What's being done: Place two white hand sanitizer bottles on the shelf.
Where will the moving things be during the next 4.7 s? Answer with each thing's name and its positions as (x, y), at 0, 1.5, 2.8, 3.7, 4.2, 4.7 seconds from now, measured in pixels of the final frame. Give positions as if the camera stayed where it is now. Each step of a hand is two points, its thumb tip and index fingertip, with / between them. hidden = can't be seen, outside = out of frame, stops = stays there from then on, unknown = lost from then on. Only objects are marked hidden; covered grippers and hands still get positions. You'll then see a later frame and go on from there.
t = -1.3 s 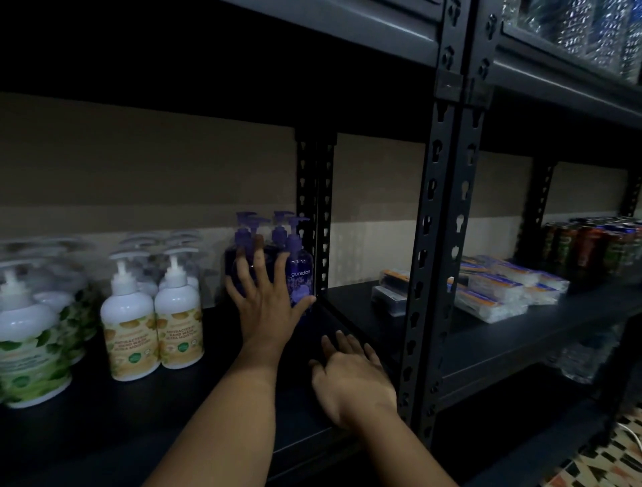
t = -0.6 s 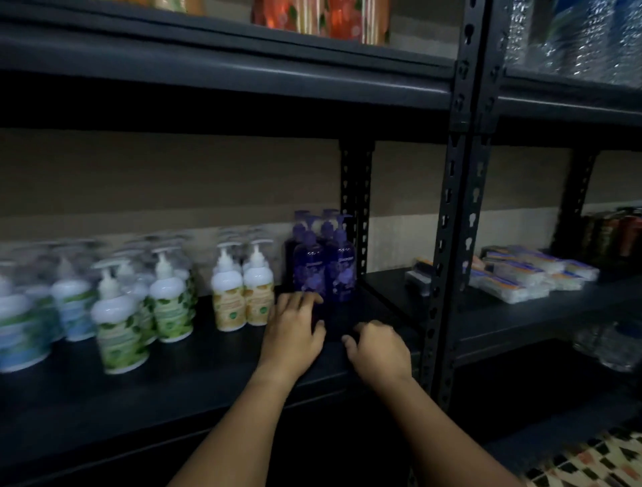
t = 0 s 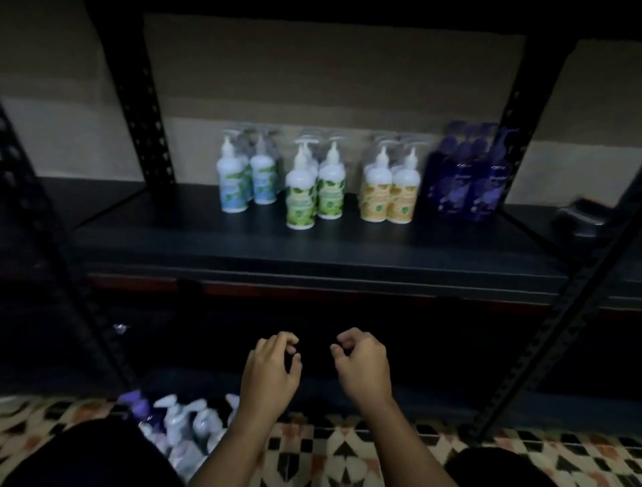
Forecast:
white pump bottle, green label: hidden (223, 436) (244, 345) (246, 315) (239, 321) (241, 316)
white pump bottle, blue label: (237, 414) (244, 415) (292, 345) (294, 322) (295, 328) (295, 313)
left hand: (298, 357)/(298, 344) (224, 433)/(215, 436) (270, 273)/(261, 297) (259, 286)/(258, 280) (272, 316)/(250, 278) (273, 301)/(252, 262)
right hand: (334, 340)/(338, 337) (243, 422)/(252, 420) (285, 288)/(300, 303) (287, 308)/(296, 283) (279, 331)/(310, 291) (278, 318)/(309, 268)

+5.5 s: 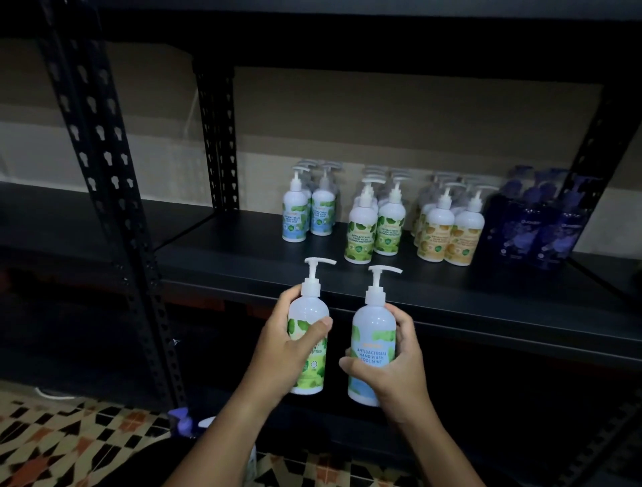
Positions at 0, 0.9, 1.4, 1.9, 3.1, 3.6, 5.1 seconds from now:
white pump bottle, green label: (307, 341) (277, 253) (261, 225) (265, 220) (260, 221) (283, 227) (393, 245)
white pump bottle, blue label: (372, 349) (331, 278) (317, 240) (316, 216) stops
left hand: (333, 316)/(316, 284) (305, 244)/(271, 213) (283, 214)/(254, 192) (286, 208)/(255, 191) (281, 208)/(251, 191) (306, 219)/(278, 192) (423, 249)/(392, 223)
right hand: (340, 368)/(372, 312) (308, 296)/(334, 243) (289, 246)/(322, 213) (294, 232)/(318, 211) (294, 238)/(328, 213) (302, 262)/(310, 258) (411, 279)/(421, 264)

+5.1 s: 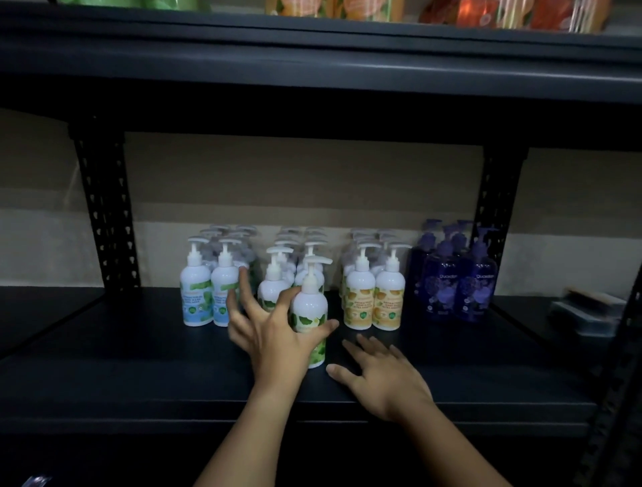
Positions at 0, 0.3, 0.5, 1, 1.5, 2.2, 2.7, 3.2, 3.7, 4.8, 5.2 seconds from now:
white pump bottle, green label: (309, 321) (309, 310) (307, 307) (307, 306) (308, 306) (303, 309) stops
left hand: (340, 324)/(304, 296) (338, 313)/(302, 290) (336, 309)/(297, 287) (337, 310)/(302, 277) (335, 309)/(301, 277) (275, 380)/(258, 333) outside outside outside outside (120, 410)/(133, 430)
right hand: (330, 364)/(345, 337) (330, 363)/(345, 336) (329, 362)/(344, 337) (329, 362)/(344, 337) (330, 362)/(345, 337) (321, 378)/(318, 372) outside outside outside outside (187, 422)/(188, 445)

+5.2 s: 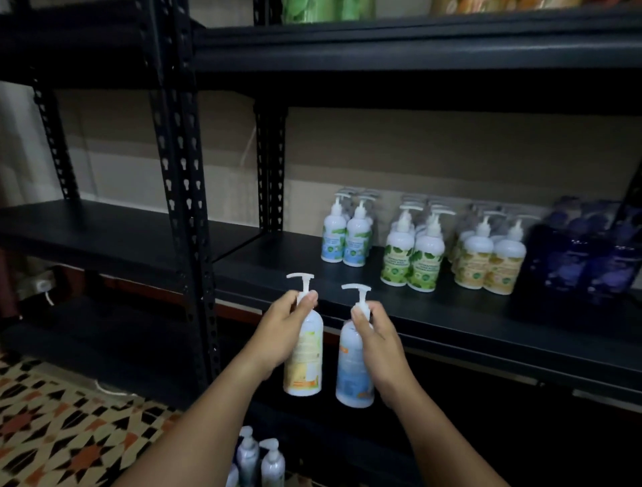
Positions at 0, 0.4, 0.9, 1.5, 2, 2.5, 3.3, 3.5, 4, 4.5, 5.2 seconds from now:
white pump bottle, yellow label: (304, 348) (316, 353) (318, 346) (317, 338) (316, 329) (315, 324) (318, 318) (314, 311) (275, 281) (259, 268) (259, 266)
white pump bottle, blue label: (355, 359) (366, 364) (367, 358) (370, 349) (372, 343) (370, 334) (363, 332) (360, 332) (332, 293) (319, 261) (324, 244)
left hand: (315, 291)/(317, 307) (353, 313)/(329, 317) (348, 336)/(329, 310) (352, 328)/(326, 291) (339, 311)/(329, 284) (337, 317)/(316, 286) (334, 306)/(321, 281) (324, 301)/(312, 273) (281, 270)/(267, 252) (262, 258)/(249, 244) (262, 258)/(249, 245)
right hand: (354, 308)/(352, 323) (339, 345)/(366, 327) (341, 347)/(371, 323) (336, 346)/(371, 309) (344, 339)/(373, 300) (350, 338)/(370, 302) (340, 344)/(367, 306) (338, 342)/(364, 305) (314, 304)/(340, 269) (303, 269)/(327, 245) (305, 255)/(338, 237)

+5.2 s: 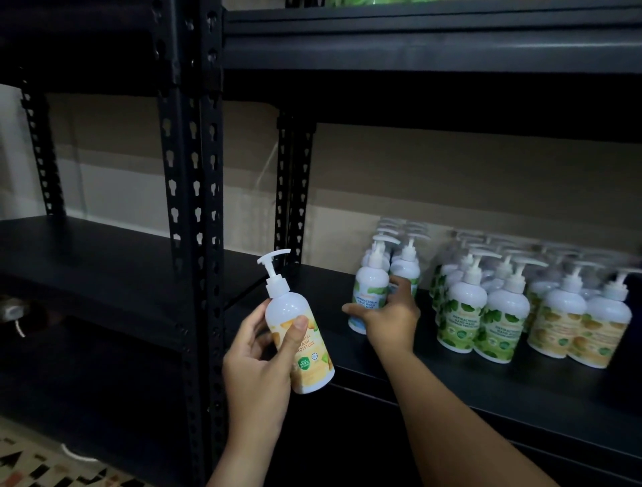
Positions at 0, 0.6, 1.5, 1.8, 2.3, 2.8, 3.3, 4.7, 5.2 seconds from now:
white pump bottle, yellow label: (299, 337) (291, 338) (301, 338) (309, 339) (406, 362) (583, 384) (593, 368) (572, 338) (569, 336)
left hand: (303, 327)/(283, 302) (294, 327)/(274, 302) (309, 327)/(285, 302) (318, 329)/(293, 302) (423, 359)/(400, 319) (613, 384)/(592, 335) (633, 378)/(596, 324) (602, 360)/(578, 320) (599, 367)/(565, 318)
right hand: (343, 307)/(384, 284) (341, 302)/(382, 291) (351, 319)/(375, 294) (353, 319)/(378, 293) (465, 359)/(476, 352) (641, 412)/(636, 389) stops

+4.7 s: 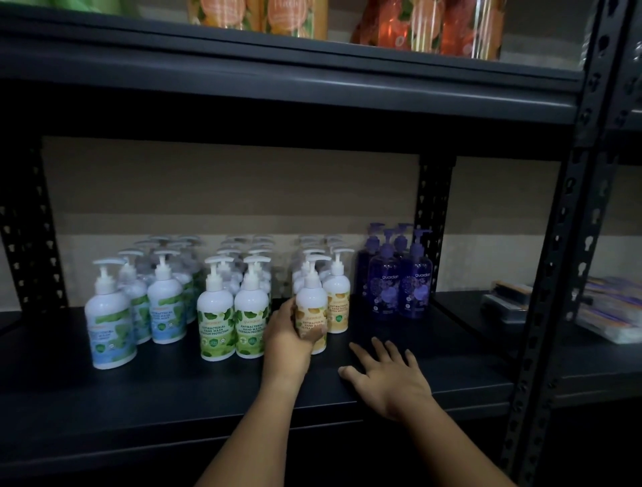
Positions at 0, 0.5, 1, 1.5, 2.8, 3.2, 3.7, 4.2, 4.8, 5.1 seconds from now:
left hand: (325, 329)/(308, 300) (326, 334)/(303, 300) (330, 349)/(300, 309) (294, 466)/(295, 425) outside outside outside outside (62, 472)/outside (134, 469)/outside
right hand: (342, 364)/(352, 340) (343, 364)/(353, 340) (343, 364)/(353, 340) (300, 436)/(304, 411) outside outside outside outside (185, 449)/(180, 485) outside/(183, 486)

